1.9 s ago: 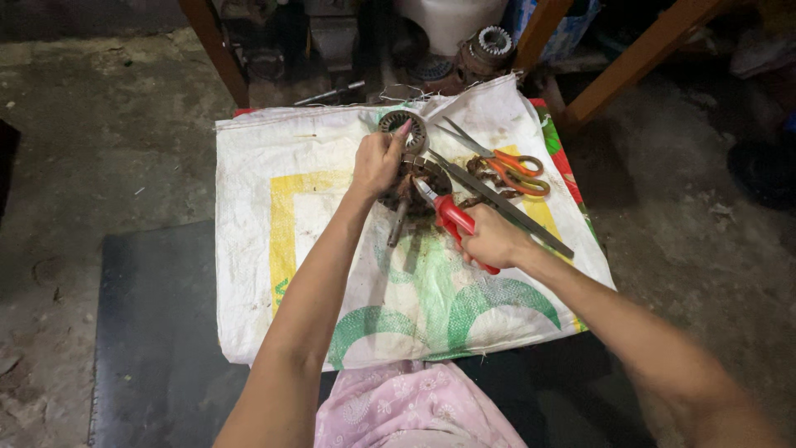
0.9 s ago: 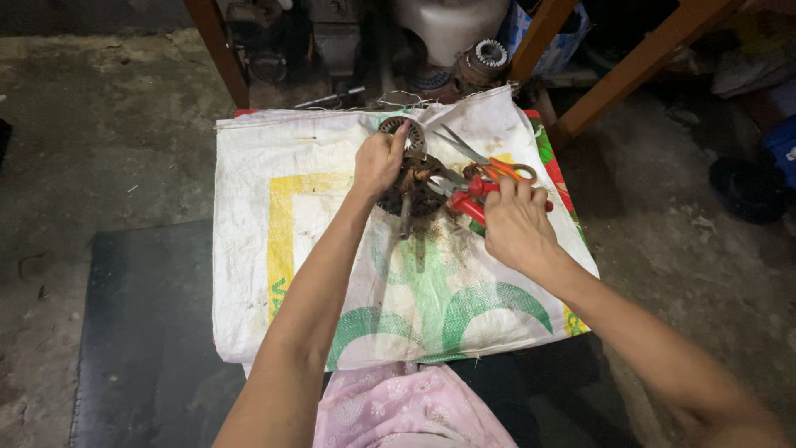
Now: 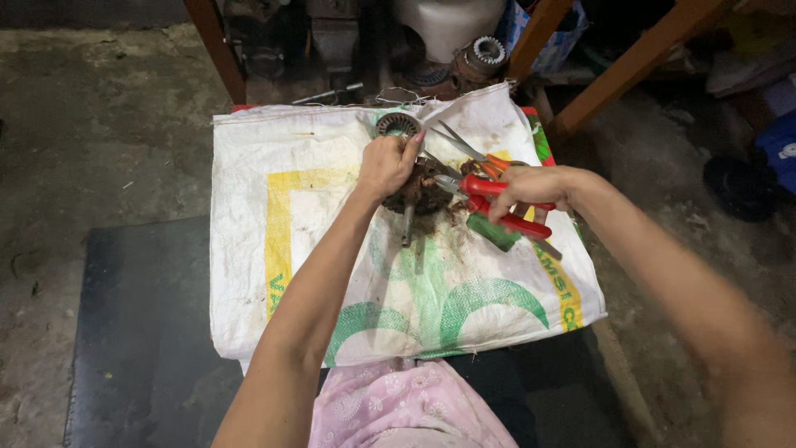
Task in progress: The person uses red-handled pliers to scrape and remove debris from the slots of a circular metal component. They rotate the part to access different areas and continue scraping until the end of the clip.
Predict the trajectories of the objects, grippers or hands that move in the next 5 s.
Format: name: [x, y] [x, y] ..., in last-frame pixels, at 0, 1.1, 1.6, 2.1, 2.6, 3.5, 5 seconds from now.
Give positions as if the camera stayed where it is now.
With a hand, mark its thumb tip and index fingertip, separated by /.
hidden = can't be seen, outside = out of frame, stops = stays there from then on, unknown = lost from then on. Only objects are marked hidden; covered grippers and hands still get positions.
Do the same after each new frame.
red-handled pliers: [480, 195] [461, 199] [439, 209] [454, 215] [475, 201] [478, 179] [420, 212]
left hand: [421, 134]/[407, 159] [395, 127]/[388, 157] [386, 127]/[386, 153] [385, 129]/[385, 158] [398, 129]/[393, 154] [414, 130]/[405, 158] [357, 138]/[360, 173]
right hand: [499, 219]/[495, 216] [471, 221]/[477, 205] [447, 236]/[459, 229] [454, 238]/[452, 239] [482, 228]/[471, 223] [490, 203]/[497, 192] [429, 242]/[437, 226]

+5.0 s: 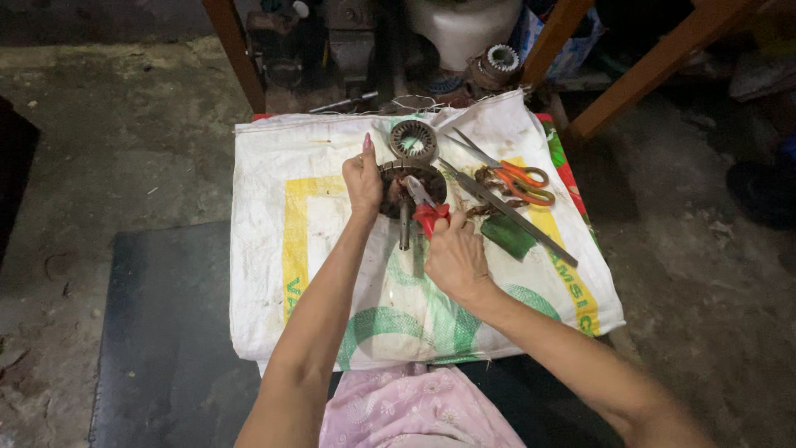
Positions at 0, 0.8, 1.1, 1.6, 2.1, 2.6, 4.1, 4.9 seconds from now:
red-handled pliers: [429, 214] [477, 203] [472, 202] [470, 204] [482, 197] [481, 200] [486, 203] [481, 191]
slotted circular metal stator with shaft: [409, 189] [414, 178] [413, 180] [418, 179] [425, 177] [419, 195] stops
left hand: [367, 141]/[370, 175] [395, 120]/[382, 156] [385, 121]/[377, 152] [440, 164]/[419, 162] [430, 159]/[410, 162] [420, 183]/[425, 155] [441, 225]/[393, 164] [440, 225]/[392, 163]
right hand: [437, 244]/[445, 229] [465, 228]/[480, 209] [464, 228]/[480, 209] [464, 229]/[477, 210] [467, 221]/[487, 206] [467, 216]/[488, 209] [501, 221]/[500, 206] [505, 204]/[504, 192]

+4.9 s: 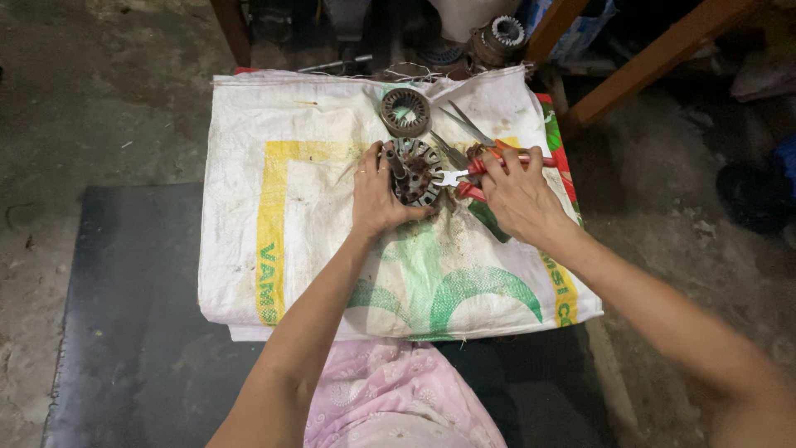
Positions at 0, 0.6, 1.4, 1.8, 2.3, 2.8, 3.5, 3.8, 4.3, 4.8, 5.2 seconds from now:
red-handled pliers: [475, 179] [472, 176] [472, 176] [474, 174] [482, 170] [475, 171] [466, 165] [467, 166] [470, 171] [472, 183] [472, 176]
right hand: [498, 195]/[499, 182] [493, 193]/[494, 179] [503, 180]/[502, 180] [504, 183]/[501, 182] [517, 191]/[508, 175] [500, 190]/[499, 176] [487, 176]/[493, 172] [489, 175]/[492, 168] [489, 181]/[491, 171] [498, 189]/[497, 184] [504, 180]/[498, 177]

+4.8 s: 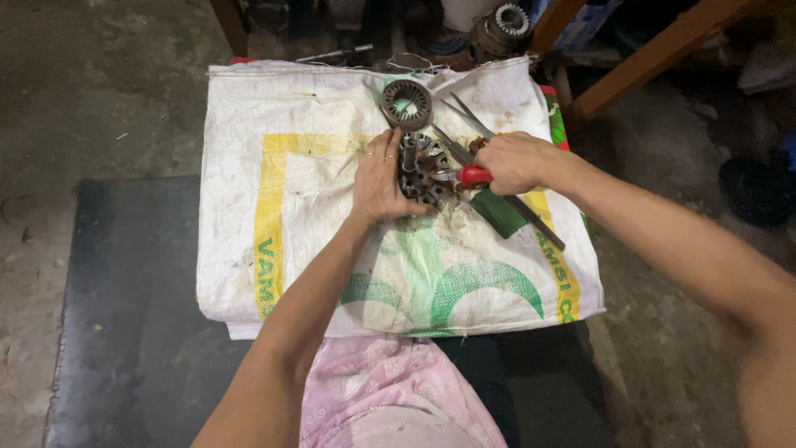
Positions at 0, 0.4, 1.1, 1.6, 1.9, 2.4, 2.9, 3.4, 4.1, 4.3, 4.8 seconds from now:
red-handled pliers: [474, 175] [474, 168] [482, 164] [477, 165] [476, 164] [470, 159] [472, 163] [471, 173] [476, 177] [480, 174] [483, 171]
right hand: [500, 181]/[499, 176] [507, 173]/[500, 170] [513, 180]/[513, 168] [497, 176]/[505, 165] [495, 174]/[503, 162] [490, 167]/[500, 154] [484, 171]/[499, 157] [498, 179]/[499, 178] [501, 195]/[509, 189] [518, 191]/[510, 182] [507, 188]/[514, 173]

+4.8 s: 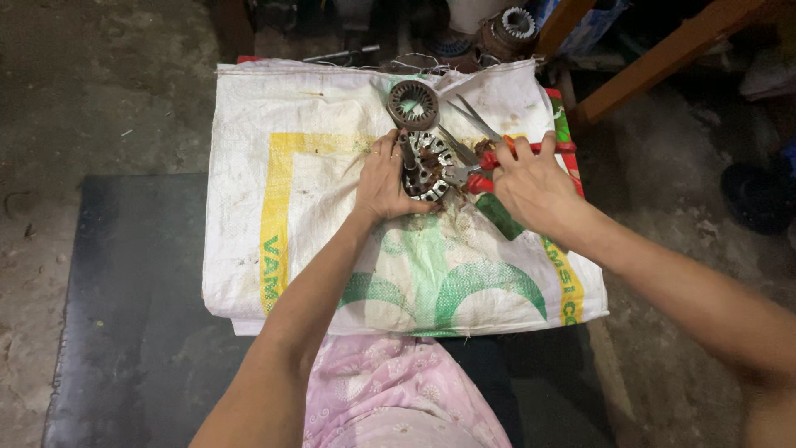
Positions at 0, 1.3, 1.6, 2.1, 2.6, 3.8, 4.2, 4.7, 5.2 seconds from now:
red-handled pliers: [485, 173] [480, 180] [480, 183] [480, 189] [484, 188] [481, 184] [486, 177] [480, 182] [476, 190]
right hand: [508, 190]/[515, 176] [499, 195]/[503, 182] [498, 195]/[500, 181] [507, 196]/[507, 179] [516, 199]/[505, 177] [508, 198]/[508, 192] [504, 191]/[513, 181] [504, 194]/[506, 186] [506, 210]/[506, 198]

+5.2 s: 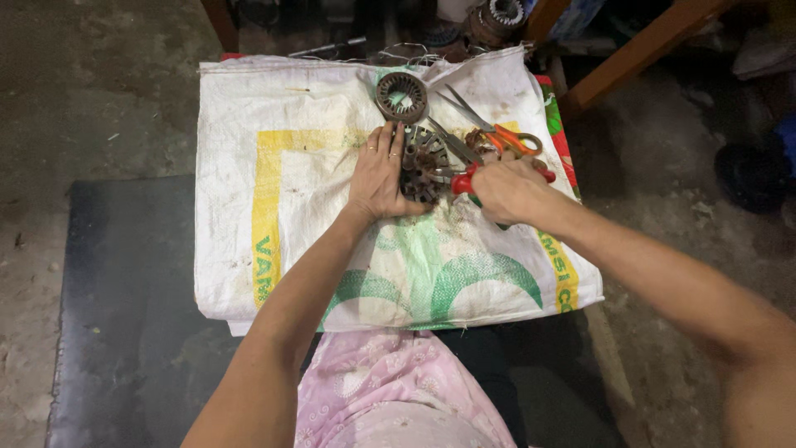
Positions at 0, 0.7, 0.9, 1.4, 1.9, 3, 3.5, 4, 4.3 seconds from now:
right hand: [500, 201]/[499, 188] [502, 202]/[494, 183] [507, 194]/[494, 186] [515, 191]/[506, 187] [502, 201]/[492, 179] [499, 188]/[506, 169] [501, 189]/[504, 178] [501, 186]/[505, 165] [504, 195]/[507, 172]

